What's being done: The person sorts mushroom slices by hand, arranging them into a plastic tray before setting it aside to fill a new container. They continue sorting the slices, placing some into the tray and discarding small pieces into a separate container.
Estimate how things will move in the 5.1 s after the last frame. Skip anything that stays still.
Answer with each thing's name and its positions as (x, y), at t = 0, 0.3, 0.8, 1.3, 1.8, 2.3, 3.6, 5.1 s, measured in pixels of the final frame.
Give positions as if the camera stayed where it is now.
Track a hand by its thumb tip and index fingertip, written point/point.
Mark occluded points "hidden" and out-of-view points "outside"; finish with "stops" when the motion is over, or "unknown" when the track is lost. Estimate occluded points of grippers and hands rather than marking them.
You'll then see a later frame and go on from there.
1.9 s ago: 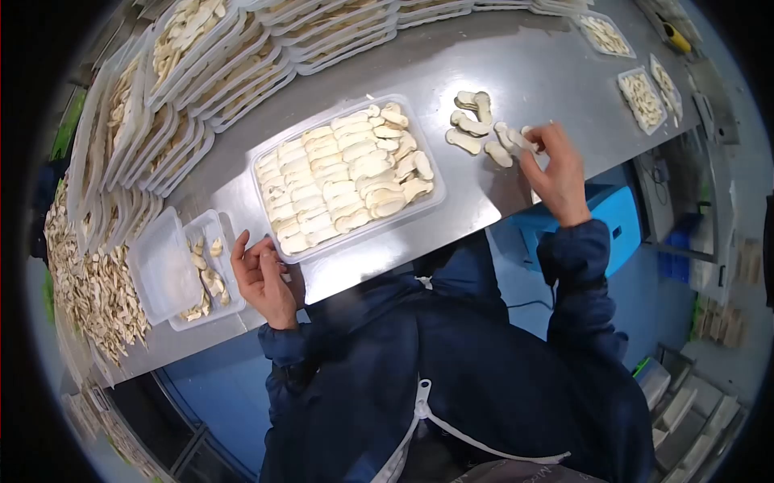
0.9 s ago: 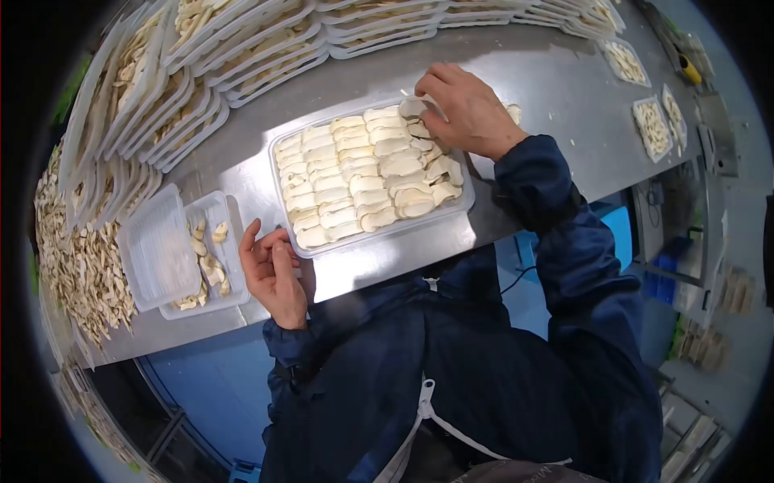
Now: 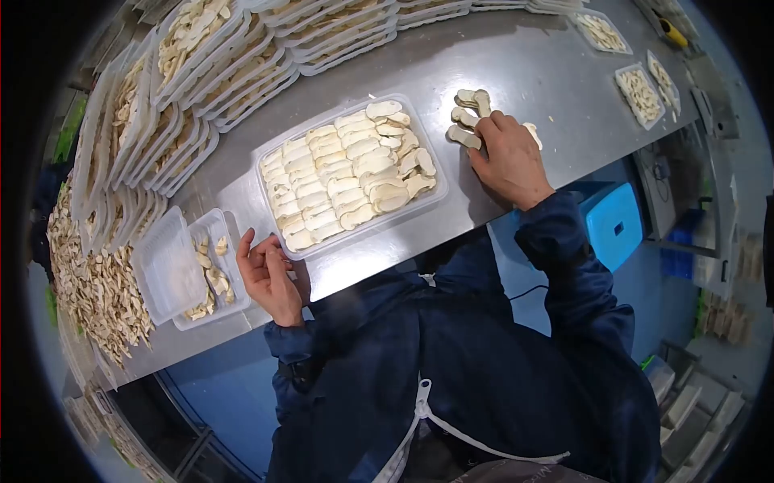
wide-capped mushroom slice: (463, 136) (465, 135) (385, 113) stops
curved mushroom slice: (483, 103) (483, 103) (482, 102) (482, 100) (482, 99) (501, 103) (392, 123) (391, 125)
thin cream mushroom slice: (466, 95) (466, 95) (466, 95) (466, 95) (466, 95) (466, 95) hidden (485, 91)
right hand: (477, 148)/(483, 137) (478, 143)/(482, 133) (405, 115)/(406, 107) (412, 105)/(409, 91) (483, 109)/(501, 107) (512, 108)/(517, 99) (411, 126)/(410, 113) (502, 105)/(504, 102)

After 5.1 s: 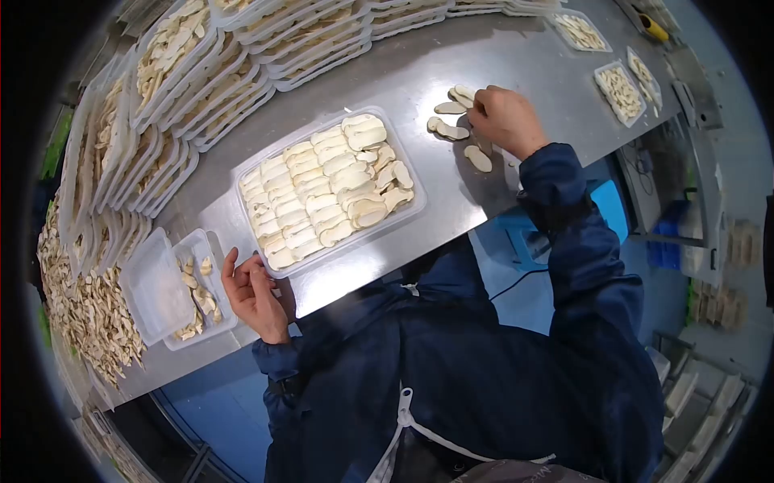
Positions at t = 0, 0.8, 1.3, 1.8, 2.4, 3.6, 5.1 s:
thin cream mushroom slice: (462, 98) (474, 101) (376, 143) (369, 145) (368, 146) (372, 146) hidden
oblong mushroom slice: (450, 107) (450, 107) hidden hidden hidden (454, 107) (374, 154)
right hand: (478, 113)/(480, 109) (478, 105)/(486, 97) (389, 149)/(393, 135) (383, 151)/(383, 138) (381, 150)/(382, 137) (459, 114)/(466, 101) (388, 153)/(385, 136)

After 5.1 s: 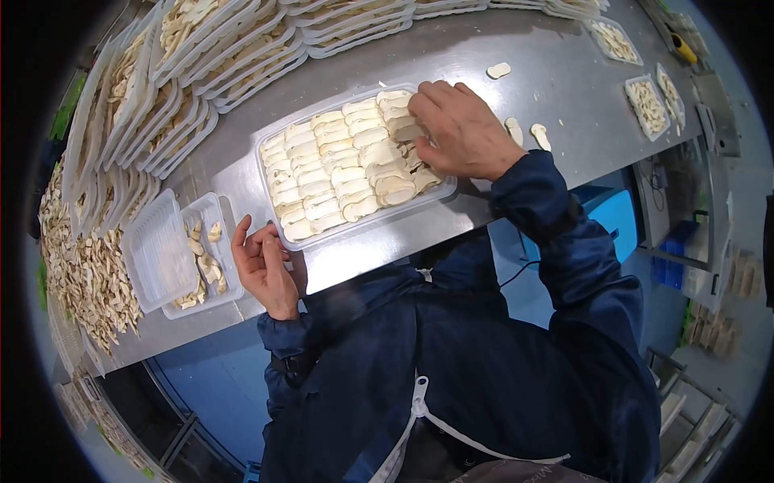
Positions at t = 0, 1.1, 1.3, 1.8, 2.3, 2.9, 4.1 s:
slender mushroom slice: (484, 119) (484, 119) (484, 119) (484, 119) (484, 119) (484, 119) (530, 100)
left hand: (268, 237)/(248, 217) (259, 245)/(241, 225) (261, 252)/(243, 232) (253, 280)/(233, 259) (210, 310)/(198, 295) (258, 269)/(245, 250) (260, 265)/(244, 246)
right hand: (424, 132)/(425, 114) (481, 135)/(479, 125) (478, 123)/(478, 111) (501, 143)/(498, 132) (493, 151)/(491, 145) (462, 188)/(460, 173) (530, 108)/(538, 103)

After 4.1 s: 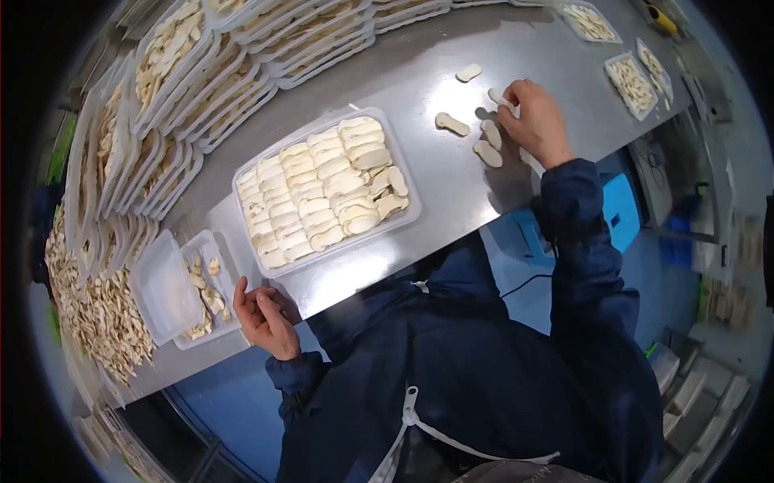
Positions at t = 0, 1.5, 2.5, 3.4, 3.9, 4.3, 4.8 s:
round-capped mushroom slice: (452, 123) (405, 152) (378, 169) (378, 168) (378, 168) hidden hidden
stubby white mushroom slice: (468, 72) (468, 72) (468, 72) (468, 72) (463, 85) (374, 181) (380, 179)
right hand: (504, 107)/(511, 100) (420, 160)/(420, 146) (392, 174)/(390, 157) (491, 79)/(474, 58) (477, 90)/(475, 79) (394, 187)/(391, 176) (408, 176)/(402, 159)

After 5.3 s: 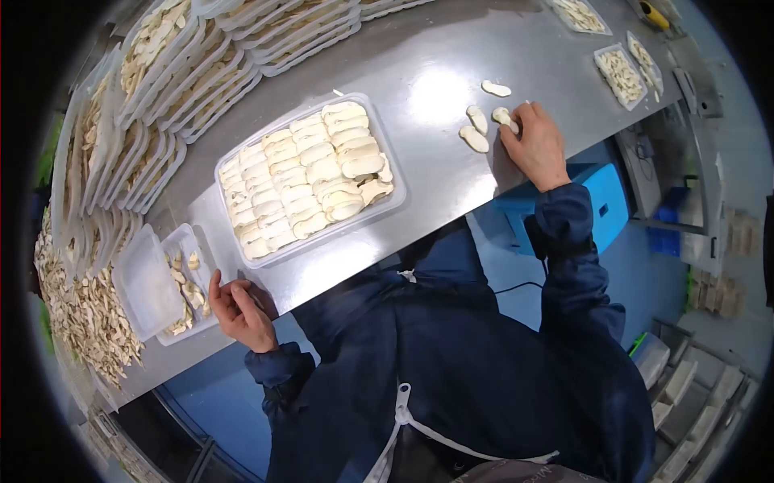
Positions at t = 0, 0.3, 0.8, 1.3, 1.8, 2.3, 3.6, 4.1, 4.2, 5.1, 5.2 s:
slender mushroom slice: (496, 88) (496, 88) (496, 88) (496, 88) (496, 88) (496, 88) (496, 88) (496, 88) (496, 88) (377, 196) (378, 196)
narrow-stemmed mushroom slice: (504, 118) (483, 120) (361, 179) (369, 177) (369, 177) (369, 177) hidden hidden hidden hidden hidden
tapered mushroom slice: (476, 118) (476, 118) (476, 118) (477, 118) (478, 117) (493, 120) (372, 185) (374, 185) (374, 185) hidden hidden
right hand: (506, 127)/(517, 121) (486, 130)/(496, 120) (385, 187)/(374, 170) (431, 141)/(438, 127) (485, 126)/(499, 122) (503, 126)/(508, 116) (393, 194)/(379, 177) (482, 107)/(483, 90) (512, 93)/(511, 80) (398, 205)/(386, 190) (396, 205)/(379, 190)

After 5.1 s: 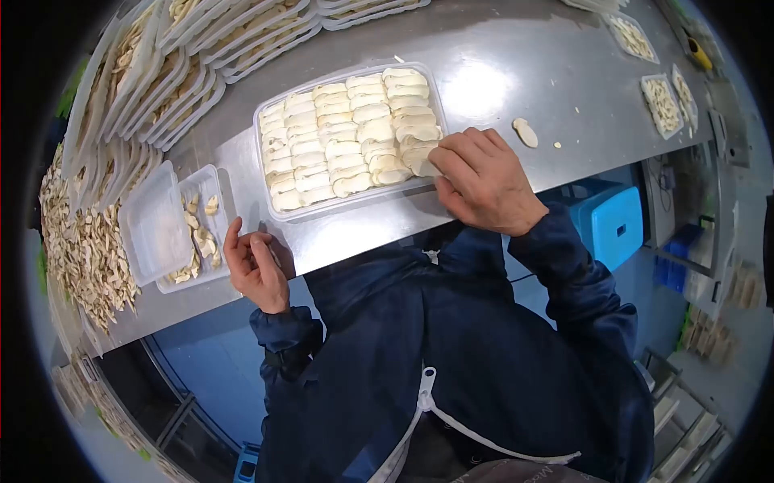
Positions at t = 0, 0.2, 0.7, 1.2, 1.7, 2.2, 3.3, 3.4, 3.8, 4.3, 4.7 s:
clear plastic tray of arranged mushroom slices: (350, 139) (350, 139) (350, 139) (350, 139) (350, 139) (350, 139) (350, 139) (367, 135) (427, 131) (519, 146) (615, 140)
oval mushroom slice: (525, 132) (525, 132) (525, 132) (524, 131) (330, 262) hidden (163, 230) stops
left hand: (254, 236)/(238, 219) (254, 236)/(238, 219) (253, 237)/(237, 220) (260, 262)/(246, 241) (290, 234)/(340, 224) (143, 259)/(139, 244) (275, 225)/(260, 194) (281, 220)/(266, 189) (312, 200)/(299, 166) (322, 229)/(307, 191) (347, 219)/(340, 177)
right hand: (449, 179)/(443, 161) (446, 179)/(434, 160) (513, 141)/(519, 122) (525, 138)/(536, 133) (380, 231)/(353, 192) (487, 114)/(479, 90) (435, 65)/(428, 72) (444, 68)/(438, 73) (514, 96)/(507, 100) (595, 160)/(587, 158) (660, 188)/(655, 182)

